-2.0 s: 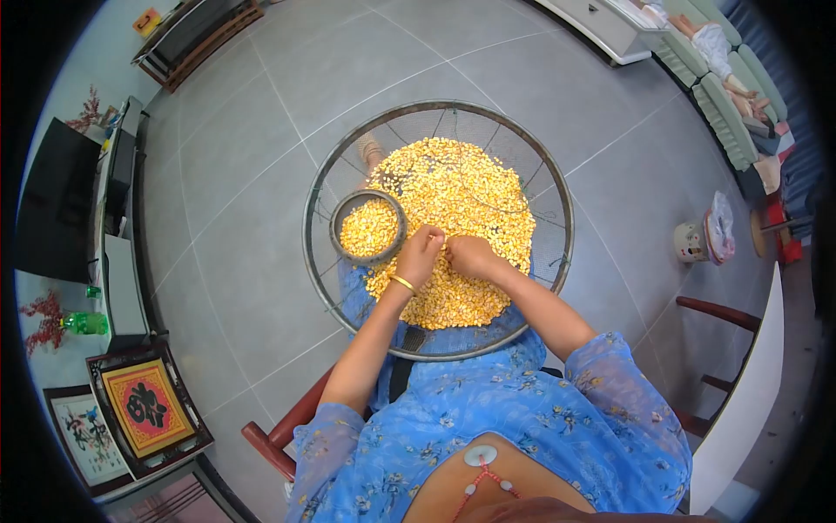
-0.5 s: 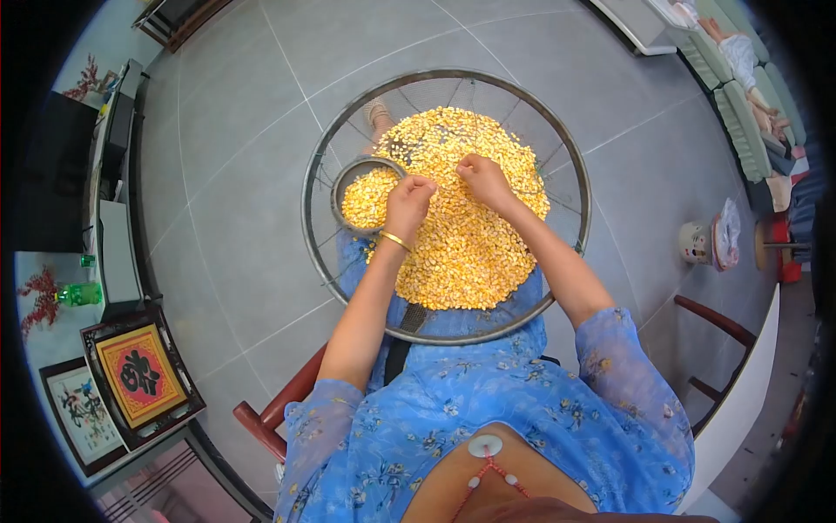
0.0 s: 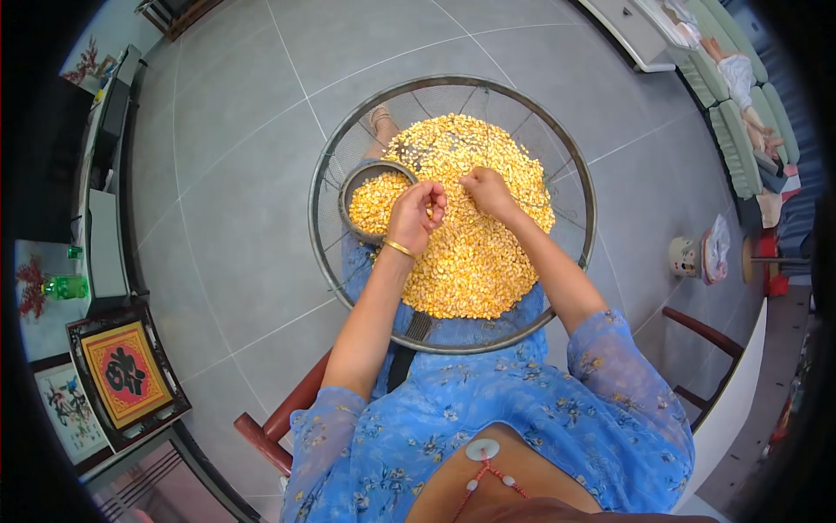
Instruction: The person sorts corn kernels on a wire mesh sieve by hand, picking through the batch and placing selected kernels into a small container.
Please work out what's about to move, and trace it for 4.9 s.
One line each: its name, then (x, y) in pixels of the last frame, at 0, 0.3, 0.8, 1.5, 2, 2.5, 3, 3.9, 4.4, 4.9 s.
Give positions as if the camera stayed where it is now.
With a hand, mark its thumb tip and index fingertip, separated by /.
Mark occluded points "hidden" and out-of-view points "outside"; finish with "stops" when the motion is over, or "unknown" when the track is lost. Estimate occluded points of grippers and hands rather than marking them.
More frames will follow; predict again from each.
handful of yellow corn kernels: (430, 209) hidden hidden hidden (449, 211) hidden hidden hidden hidden hidden
left hand: (428, 183)/(438, 190) (437, 185)/(444, 195) (447, 188)/(448, 193) (473, 188)/(465, 184) (451, 186)/(458, 194) (439, 179)/(445, 192) (466, 179)/(463, 176) (415, 177)/(427, 195) (442, 226)/(438, 218) (459, 218)/(447, 221)
right hand: (466, 178)/(473, 182) (499, 168)/(496, 179) (476, 165)/(475, 170) (528, 135)/(519, 144) (481, 187)/(484, 184) (506, 151)/(502, 158) (515, 139)/(507, 153) (462, 188)/(468, 193) (508, 142)/(503, 157) (476, 165)/(468, 175)

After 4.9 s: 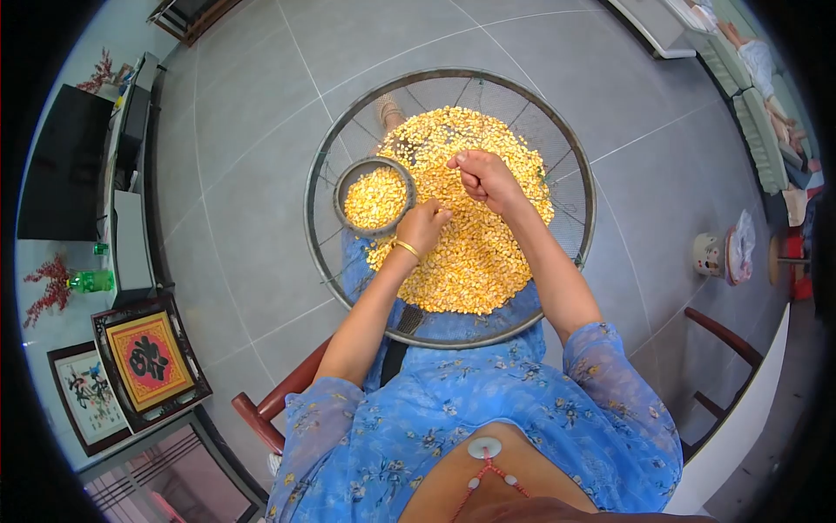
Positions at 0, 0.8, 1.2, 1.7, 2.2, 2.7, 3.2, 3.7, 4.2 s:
handful of yellow corn kernels: hidden hidden hidden (428, 213) (433, 215) (438, 216) (394, 196) hidden hidden
left hand: (449, 212)/(438, 215) (426, 188)/(429, 190) (442, 228)/(442, 223) (431, 187)/(435, 200) (409, 178)/(421, 186) (428, 189)/(446, 195) (396, 173)/(407, 180) (393, 183)/(394, 180) (409, 182)/(423, 190)
right hand: (459, 158)/(451, 168) (449, 166)/(448, 180) (477, 141)/(469, 156) (466, 155)/(461, 164) (444, 191)/(451, 193) (462, 152)/(455, 172) (461, 160)/(460, 170) (454, 199)/(455, 196) (438, 182)/(438, 181)

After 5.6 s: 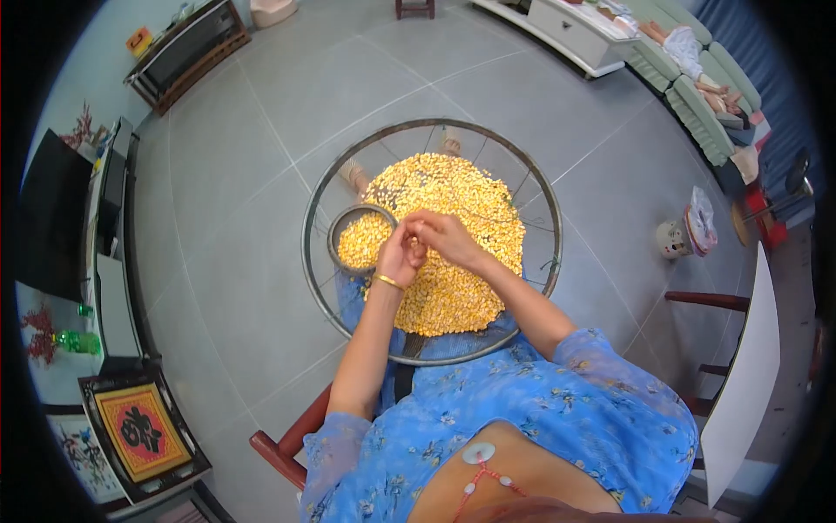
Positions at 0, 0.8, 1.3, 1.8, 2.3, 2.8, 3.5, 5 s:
right hand: (418, 226)/(411, 226) (454, 223)/(455, 218) (420, 213)/(423, 207) (435, 198)/(438, 199) (434, 228)/(441, 224) (405, 222)/(409, 210) (432, 264)/(418, 252) (432, 219)/(433, 219)

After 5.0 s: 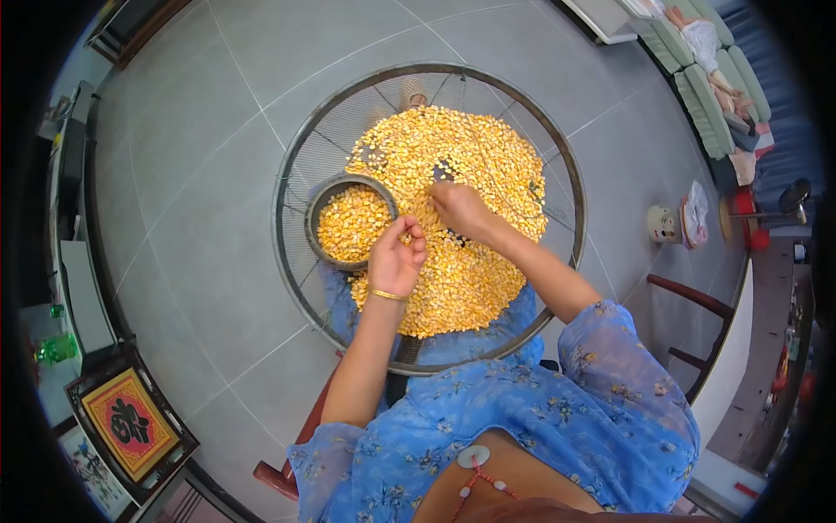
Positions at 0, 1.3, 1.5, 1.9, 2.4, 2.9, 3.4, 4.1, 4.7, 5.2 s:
right hand: (438, 199)/(439, 198) (459, 191)/(455, 184) (437, 209)/(434, 199) (423, 166)/(421, 162) (429, 201)/(429, 195) (457, 271)/(439, 265) (455, 166)/(454, 163) (452, 180)/(450, 177) (427, 149)/(425, 140) (434, 229)/(427, 224)

